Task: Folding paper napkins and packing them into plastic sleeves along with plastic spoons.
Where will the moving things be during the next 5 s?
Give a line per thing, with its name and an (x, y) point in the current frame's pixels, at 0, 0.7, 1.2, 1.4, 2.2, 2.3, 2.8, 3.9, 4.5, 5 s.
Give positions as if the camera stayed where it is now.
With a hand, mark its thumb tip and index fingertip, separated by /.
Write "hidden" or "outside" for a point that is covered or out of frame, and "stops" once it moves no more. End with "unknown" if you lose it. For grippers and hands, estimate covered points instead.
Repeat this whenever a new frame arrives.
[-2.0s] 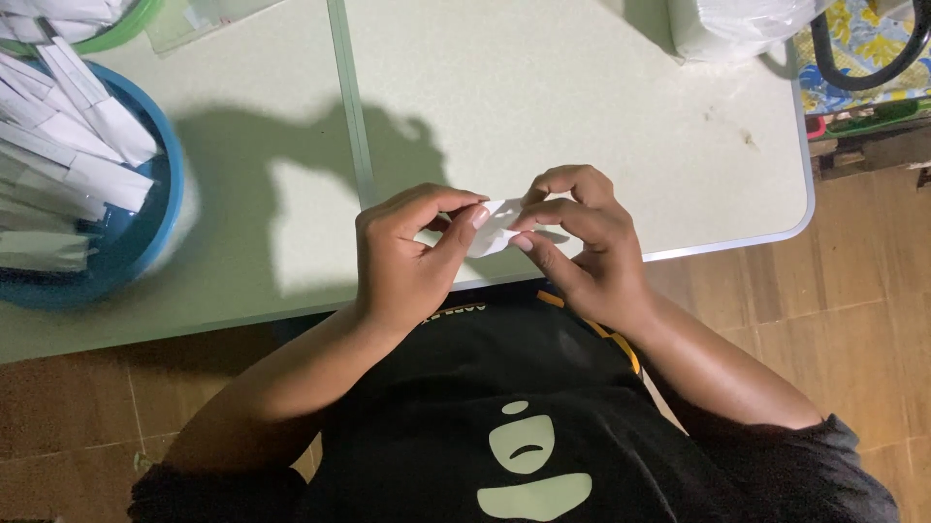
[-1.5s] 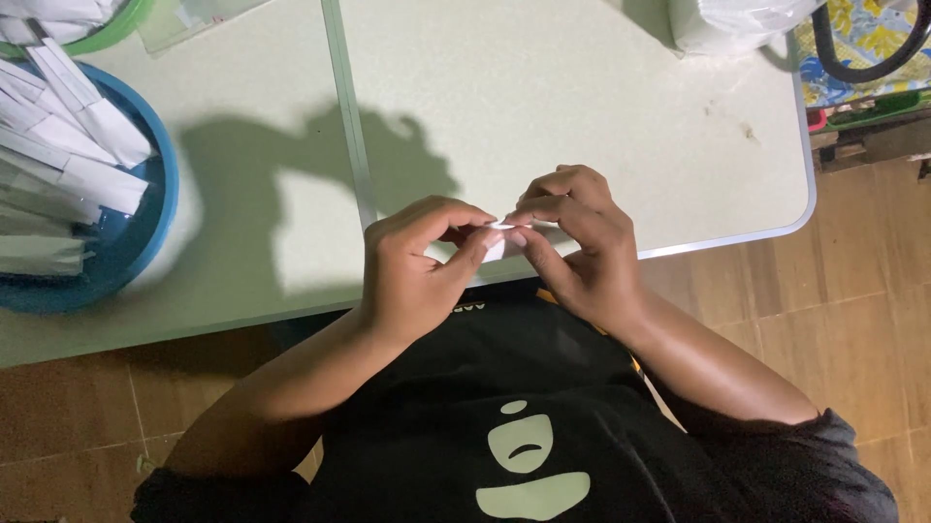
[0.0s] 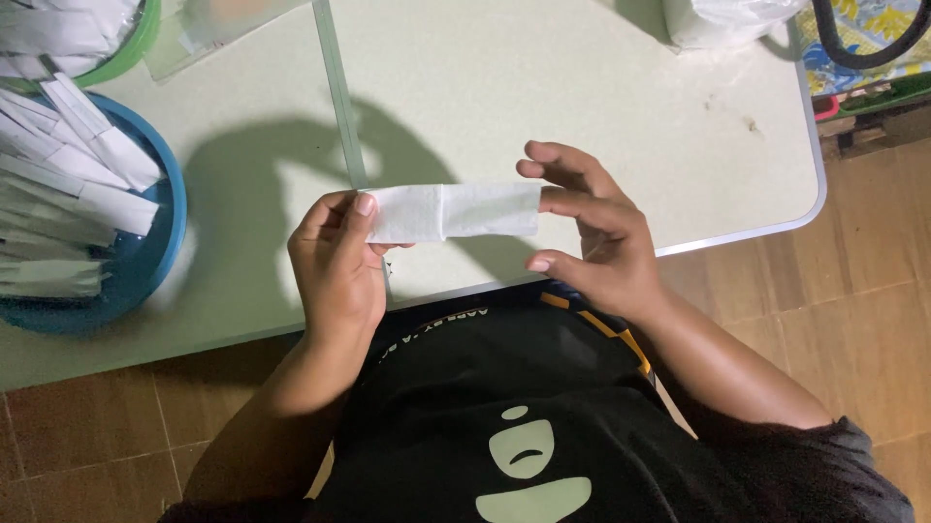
white paper napkin: (448, 212) (453, 222) (453, 236) (469, 242) (476, 256) (473, 258) (468, 208) (396, 132) (378, 115) (387, 114)
left hand: (363, 203)/(370, 204) (367, 207)/(372, 207) (390, 227)/(393, 221) (412, 239)/(414, 235) (449, 235)/(446, 239) (438, 227)/(443, 227) (466, 216)/(461, 230) (362, 106)/(387, 105) (351, 75)/(360, 87) (339, 96)/(360, 90)
right hand: (520, 263)/(522, 210) (533, 246)/(527, 229) (522, 234)/(523, 216) (507, 254)/(511, 195) (478, 234)/(480, 228) (473, 231)/(476, 224) (476, 180)/(477, 176) outside unknown

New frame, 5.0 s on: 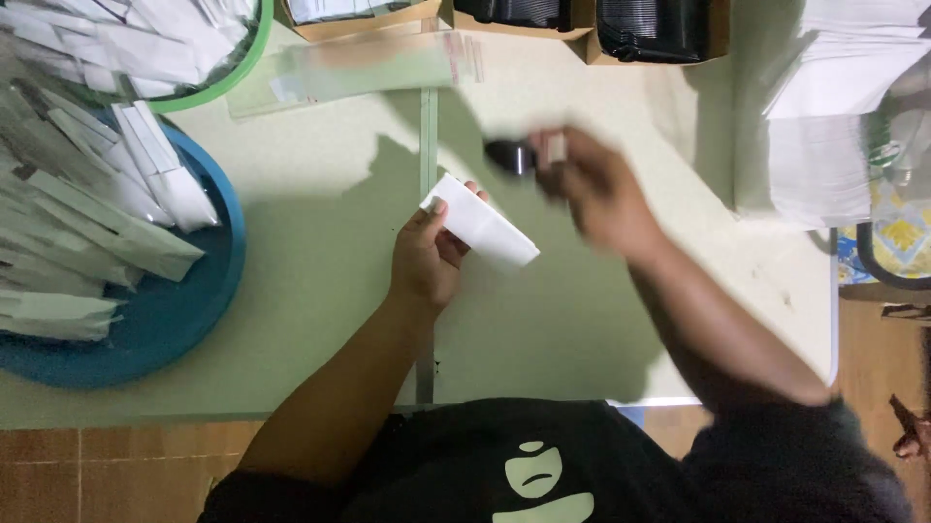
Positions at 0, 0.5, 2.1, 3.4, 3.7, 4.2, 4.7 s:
black plastic spoon: (521, 157) (524, 260) hidden (540, 259) (537, 252) hidden hidden
black plastic fork: hidden hidden hidden hidden (528, 218) (523, 254) (515, 243)
left hand: (441, 198)/(458, 191) (455, 213)/(467, 199) (474, 225)/(470, 187) (454, 214)/(470, 192) (446, 212)/(471, 194) (456, 220)/(474, 197) (466, 224)/(479, 204)
right hand: (555, 155)/(536, 154) (535, 264)/(550, 242) (511, 227)/(509, 224) unknown

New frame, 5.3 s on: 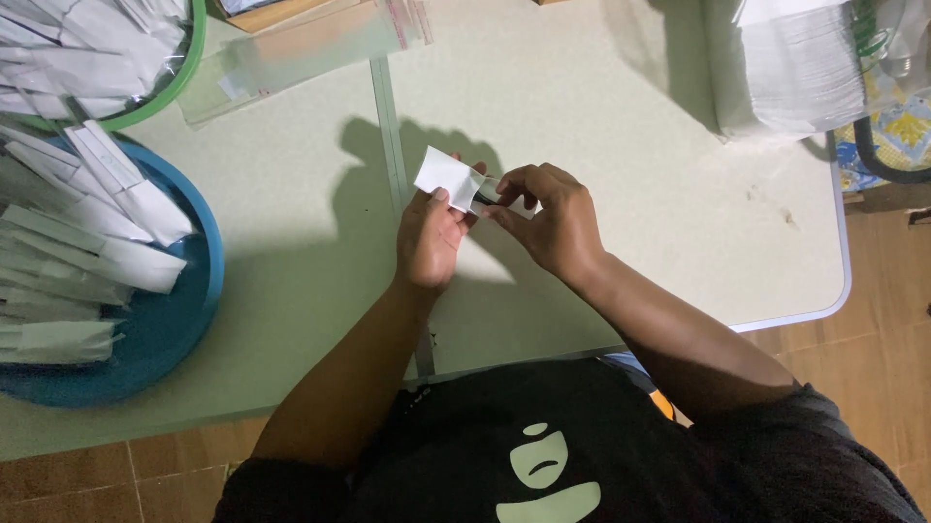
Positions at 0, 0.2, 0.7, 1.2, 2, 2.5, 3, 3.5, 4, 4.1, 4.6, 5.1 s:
white paper napkin: (461, 185) (462, 185) (498, 206) (567, 228) (604, 238) (686, 295) (611, 320) (607, 271) (643, 298) (656, 294) (637, 309) (651, 342)
black plastic fork: (489, 199) (491, 199) (548, 236) (603, 271) (623, 276) (637, 299) (658, 335) (643, 303) (663, 348) (664, 350) (661, 372) (659, 387)
clear plastic sleeve: hidden hidden hidden hidden (397, 30) (539, 273) (493, 322) (495, 312) (508, 256) (519, 253) (493, 280) (493, 269)
left hand: (444, 188)/(451, 166) (447, 189)/(458, 162) (497, 217)/(493, 178) (361, 60)/(360, 43) (388, 40)/(380, 38) (531, 276)/(528, 266) (497, 299)/(499, 292) (490, 290)/(474, 254) (506, 295)/(539, 231) (516, 291)/(528, 209) (499, 279)/(507, 253) (509, 270)/(513, 240)
right hand: (496, 211)/(502, 193) (496, 209)/(500, 191) (506, 215)/(502, 201) (567, 233)/(563, 228) (603, 243)/(596, 231) (681, 299)/(671, 273) (605, 325)/(576, 288) (601, 272)/(587, 251) (628, 287)/(632, 275) (645, 284)/(646, 272) (629, 312)/(645, 305) (647, 335)/(650, 326)

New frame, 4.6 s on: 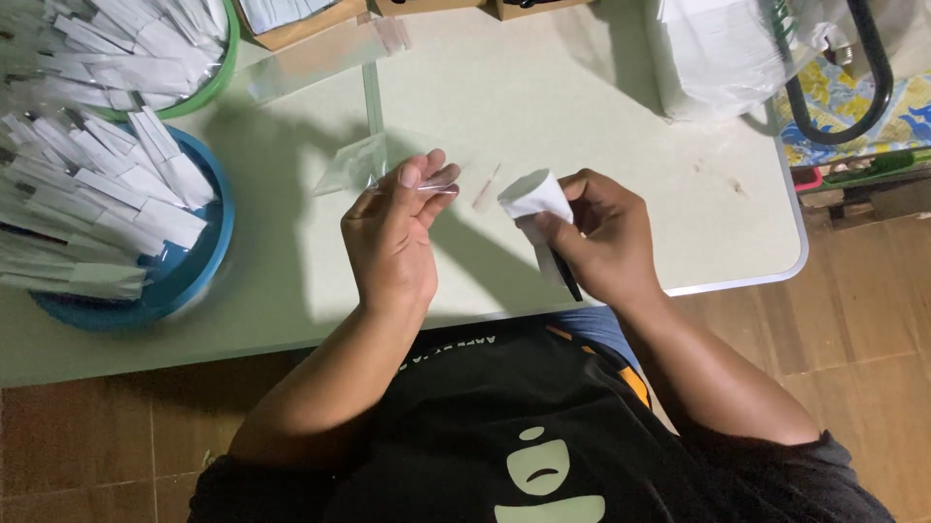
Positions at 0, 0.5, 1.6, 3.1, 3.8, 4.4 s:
white paper napkin: (538, 215) (538, 229) (522, 266) (513, 266) (514, 270) (484, 234)
black plastic fork: (563, 270) (548, 268) (555, 297) (550, 301) (542, 298) (500, 253)
clear plastic sleeve: (407, 177) (413, 175) (422, 199) (438, 209) (453, 213) (435, 193)
left hand: (409, 172)/(420, 159) (422, 171)/(431, 155) (458, 205)/(474, 180) (471, 216)/(486, 188) (463, 214)/(483, 191) (454, 211)/(430, 159)
right hand: (531, 217)/(545, 212) (533, 220)/(538, 216) (517, 259)/(520, 259) (507, 260)/(515, 258) (507, 261)/(513, 260) (501, 274)/(502, 247)

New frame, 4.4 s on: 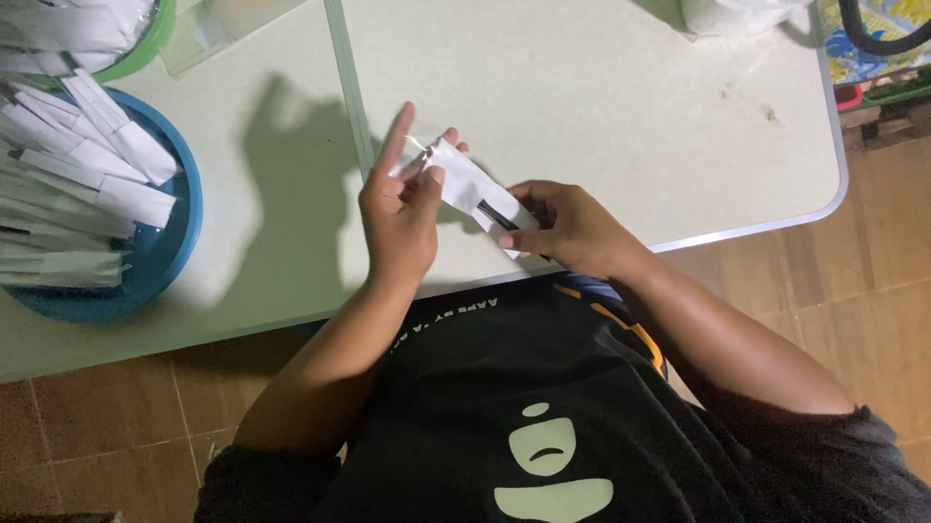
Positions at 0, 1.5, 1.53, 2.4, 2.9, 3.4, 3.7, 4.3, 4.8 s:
white paper napkin: (477, 196) (475, 190) (475, 189) (462, 183) (453, 192) (449, 192) (449, 192) (442, 187) (438, 180)
black plastic fork: (496, 216) (501, 203) (500, 202) (487, 197) (476, 216) (477, 210) (476, 212) (468, 207) (468, 202)
clear plastic sleeve: (416, 153) (386, 152) (385, 151) (371, 135) (396, 157) (410, 171) (415, 170) (414, 174) (432, 179)
left hand: (440, 173)/(407, 112) (386, 142)/(371, 101) (392, 143)/(366, 100) (392, 148)/(370, 99) (394, 140)/(362, 98) (378, 138)/(349, 105) (388, 143)/(361, 107) (384, 143)/(366, 111) (407, 152)/(395, 119)
right hand: (499, 240)/(500, 207) (520, 222)/(519, 221) (520, 220)/(519, 220) (502, 214)/(499, 216) (505, 234)/(504, 227) (502, 238)/(506, 231) (501, 232)/(510, 231) (504, 235)/(507, 225) (506, 226)/(509, 217)

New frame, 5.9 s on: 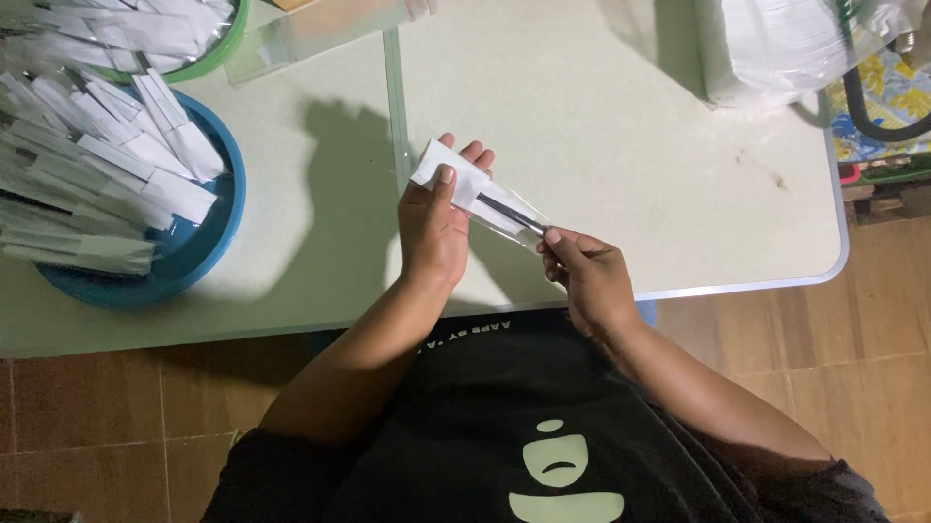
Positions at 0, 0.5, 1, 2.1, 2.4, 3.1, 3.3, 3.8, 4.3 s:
white paper napkin: (471, 189) (466, 192) (470, 187) (357, 137) (362, 135) (363, 135) (367, 136) (368, 130) (366, 128)
black plastic fork: (502, 209) (497, 210) (495, 199) (393, 154) (394, 154) (392, 154) (398, 155) (395, 151) (393, 149)
clear plastic sleeve: (480, 199) (480, 203) (492, 190) (383, 146) stops
small white toothpick packet: hidden hidden hidden hidden hidden hidden outside (460, 145) (478, 172)
left hand: (448, 172)/(446, 138) (444, 178)/(444, 143) (423, 168)/(449, 158) (362, 137)/(359, 110) (360, 133)/(361, 115) (359, 136)/(358, 109) (362, 136)/(364, 108) (353, 130)/(361, 103) (350, 129)/(357, 100)
right hand: (548, 235)/(539, 235) (547, 235)/(537, 229) (545, 214)/(539, 199) outside/(424, 1) outside outside outside (493, 171)/(488, 122) (507, 198)/(507, 145)

